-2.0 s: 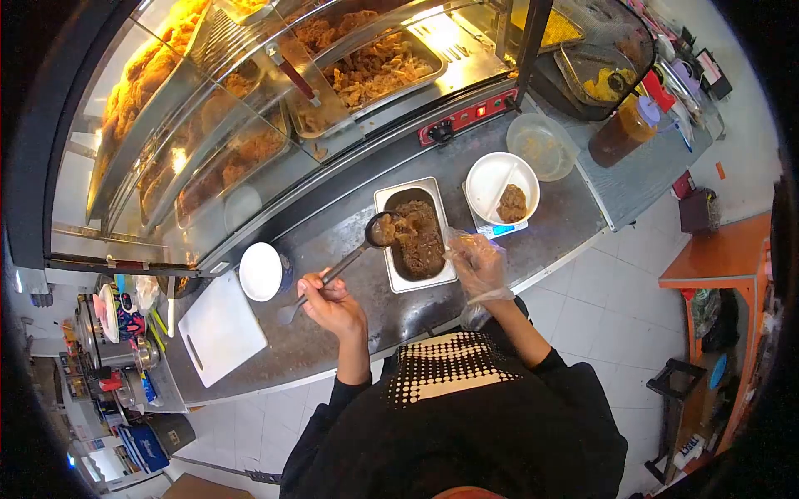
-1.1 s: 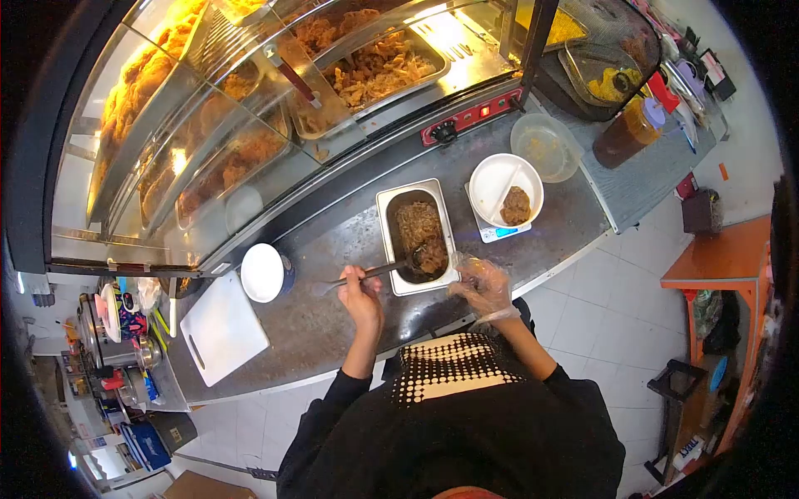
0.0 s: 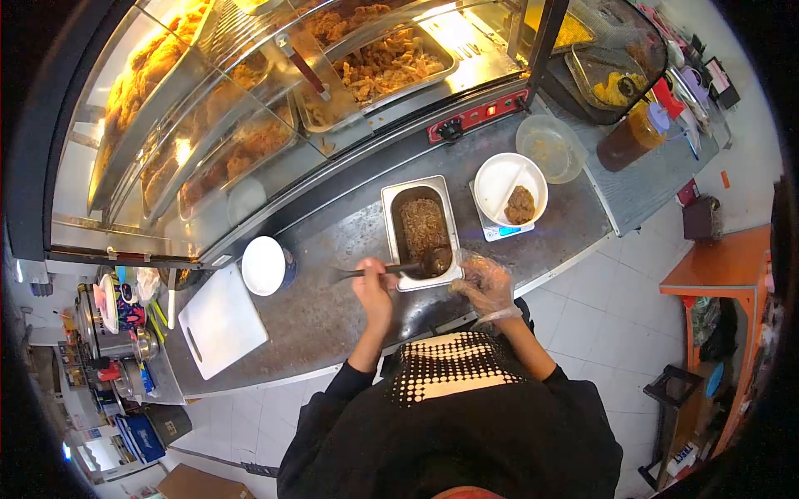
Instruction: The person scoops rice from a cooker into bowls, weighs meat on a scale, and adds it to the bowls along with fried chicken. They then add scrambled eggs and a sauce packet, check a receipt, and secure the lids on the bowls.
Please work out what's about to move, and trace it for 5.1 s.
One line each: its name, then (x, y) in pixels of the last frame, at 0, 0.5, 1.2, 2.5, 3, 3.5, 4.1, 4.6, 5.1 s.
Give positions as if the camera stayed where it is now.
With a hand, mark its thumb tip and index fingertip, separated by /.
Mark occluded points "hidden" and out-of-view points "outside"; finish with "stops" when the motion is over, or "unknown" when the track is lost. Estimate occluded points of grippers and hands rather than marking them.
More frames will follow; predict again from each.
black ladle: (399, 267) (400, 291) (406, 290) (371, 251) (334, 236) (353, 245) (353, 254) (365, 265) (398, 269)
left hand: (370, 261)/(383, 273) (388, 289)/(401, 294) (406, 284)/(415, 290) (320, 260)/(333, 267) (277, 251)/(295, 258) (299, 258)/(315, 265) (304, 268)/(318, 274) (323, 269)/(339, 277) (363, 280)/(379, 287)
right hand: (456, 283)/(465, 264) (454, 285)/(465, 265) (450, 287)/(460, 259) (436, 268)/(436, 230) (430, 227)/(419, 202) (420, 241)/(421, 218) (435, 231)/(435, 217) (454, 227)/(454, 217) (487, 262)/(489, 255)

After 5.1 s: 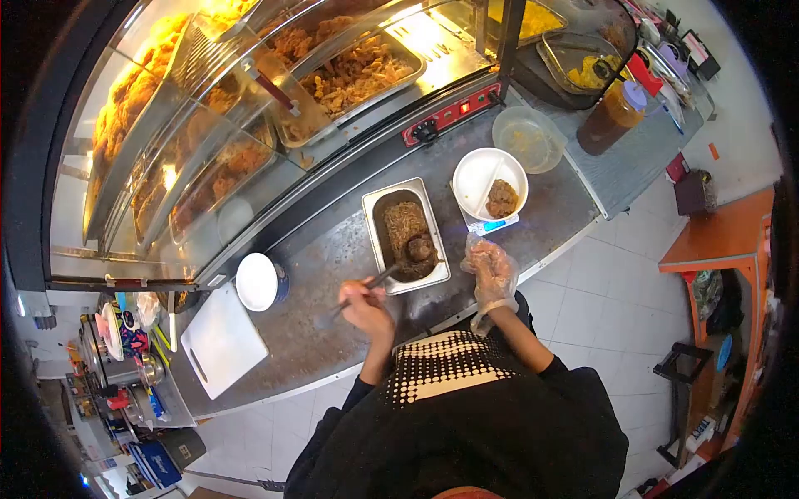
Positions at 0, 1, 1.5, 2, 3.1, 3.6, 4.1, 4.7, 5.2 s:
black ladle: (385, 273) (457, 196) (468, 208) (404, 256) (441, 48) (439, 40) stops
small steel pan of stewed meat: (406, 236) (406, 236) (406, 236) (403, 234) (445, 36) (438, 33) stops
white divided bowl: (489, 185) (489, 185) (489, 185) (489, 185) (489, 185) (471, 194) (368, 252) stops
white divided bowl: (260, 282) (260, 282) (260, 282) (260, 282) (260, 282) (260, 282) (258, 283) (452, 177) (483, 184)
left hand: (349, 287)/(365, 293) (441, 187)/(453, 197) (456, 204)/(462, 209) (396, 280)/(394, 277) (444, 56)/(436, 53) (441, 204)/(439, 210) (256, 301)/(255, 310) (418, 193)/(411, 183) (461, 262)/(465, 246)
right hand: (472, 258)/(473, 252) (560, 249)/(562, 246) (552, 246)/(554, 243) (456, 256)/(458, 242) (501, 35)/(495, 29) (498, 179)/(496, 179) (507, 178)/(501, 177) (570, 180)/(562, 180) (592, 181)/(587, 181)

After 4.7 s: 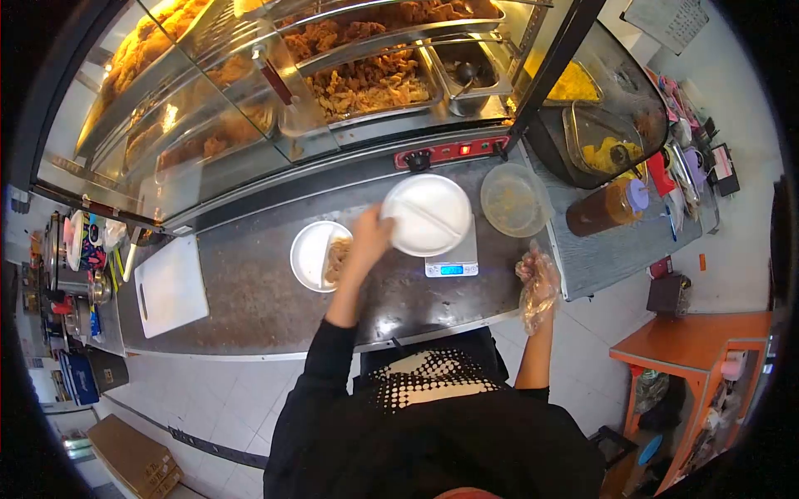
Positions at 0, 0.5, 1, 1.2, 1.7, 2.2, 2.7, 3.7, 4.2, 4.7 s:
white divided bowl: (426, 215) (452, 230) stops
left hand: (386, 220)/(383, 208) (406, 296)/(416, 282) (454, 292)/(468, 268) (460, 291)/(467, 271) (407, 311)/(415, 292) (365, 303)/(369, 285) (351, 313)/(355, 298) (341, 319)/(343, 304) (374, 313)/(380, 297) (405, 244)/(411, 233)
right hand: (539, 256)/(532, 253) (562, 263)/(558, 260) (557, 250)/(554, 246) (552, 223)/(548, 219) outside outside outside outside outside (428, 249)/(418, 231)

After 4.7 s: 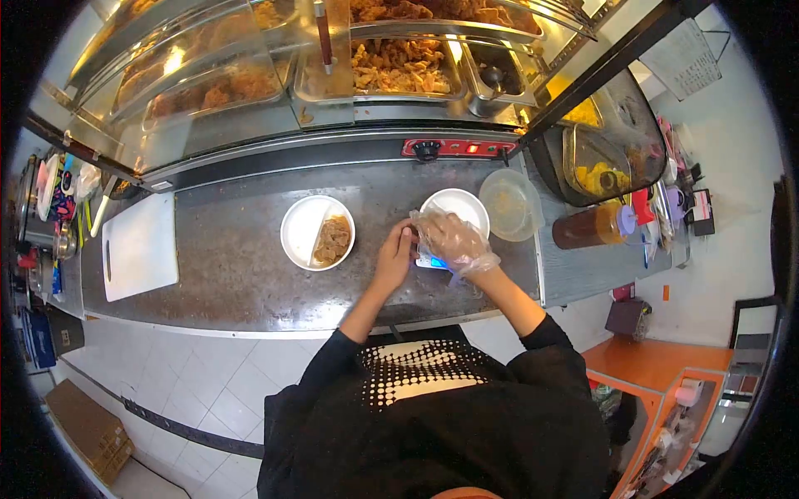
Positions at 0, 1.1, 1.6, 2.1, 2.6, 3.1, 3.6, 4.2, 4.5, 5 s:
black ladle: (492, 80) (492, 80) (492, 80) (492, 80) (492, 80) (492, 80) (517, 88) hidden hidden hidden
sliding glass door with handle: (250, 60) (250, 60) (250, 60) (250, 60) (254, 54) (409, 45) (408, 37) (421, 35) (453, 43) (372, 31)

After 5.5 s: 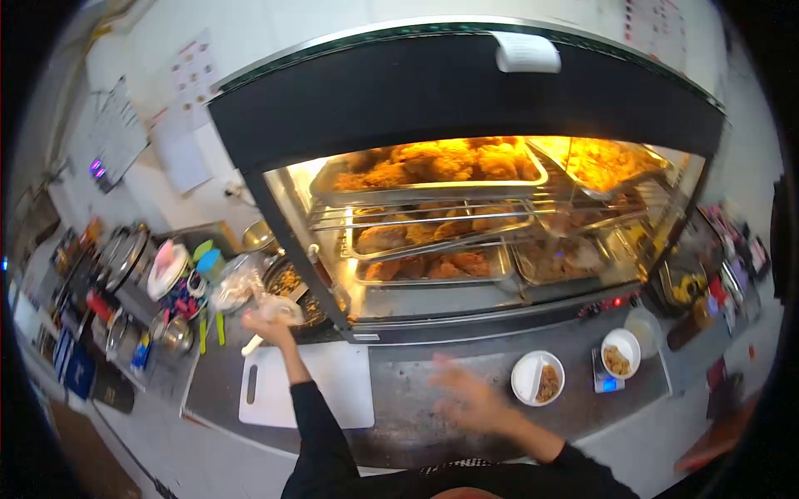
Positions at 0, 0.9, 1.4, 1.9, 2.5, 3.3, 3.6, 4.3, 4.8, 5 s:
white divided bowl: (538, 378) (538, 378) (540, 379) (676, 389) (717, 316) (710, 319) stops
white divided bowl: (621, 353) (621, 353) (624, 357) (701, 358) (718, 304) hidden hidden hidden hidden hidden
paper receipt: (527, 52) (534, 368) (603, 375) (727, 351) (747, 285) (754, 263) (750, 257) (746, 262) stops
left hand: (269, 307)/(254, 309) (503, 371)/(502, 366) (521, 382)/(514, 380) (675, 378)/(668, 382) (725, 302)/(716, 303) (751, 251)/(744, 245) (746, 247)/(739, 241) (745, 245)/(742, 238) (745, 246)/(746, 240) (743, 245)/(739, 239)
right hand: (440, 403)/(434, 373) (587, 395)/(590, 392) (646, 365)/(640, 368) (710, 368)/(705, 370) (724, 319)/(723, 316) (756, 286)/(751, 271) stops

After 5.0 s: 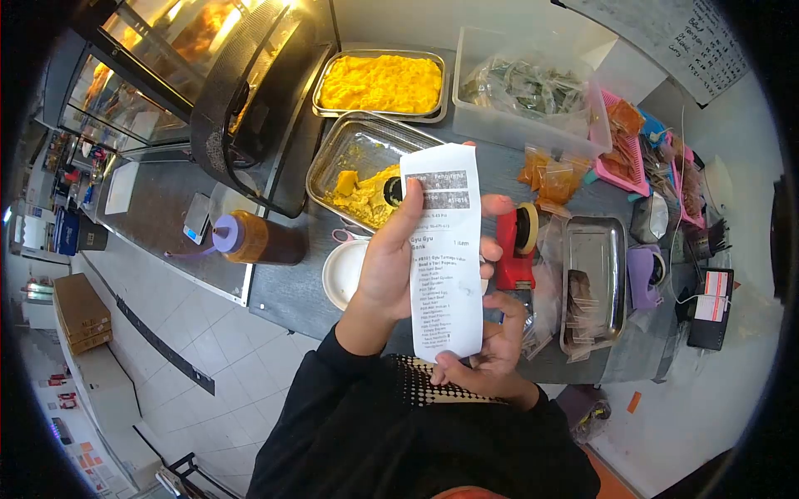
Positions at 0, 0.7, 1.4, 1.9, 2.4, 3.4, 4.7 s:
paper receipt: (443, 252) (485, 226) (525, 341) (420, 357) (257, 351) (223, 377) (435, 327)
orange sauce packet: hidden (561, 193) (602, 261) (545, 293) (512, 277) (334, 273) hidden
left hand: (409, 182)/(461, 156) (471, 213)/(482, 189) (468, 327)/(536, 274) (349, 332)/(425, 284) (209, 343)/(211, 300) (186, 378)/(176, 345) (424, 323)/(402, 289)
right hand: (441, 360)/(479, 301) (566, 206)/(571, 195) (630, 238)/(616, 238) (583, 272)/(562, 267) (555, 257)/(531, 250) (332, 258)/(325, 256) (676, 162)/(679, 158)

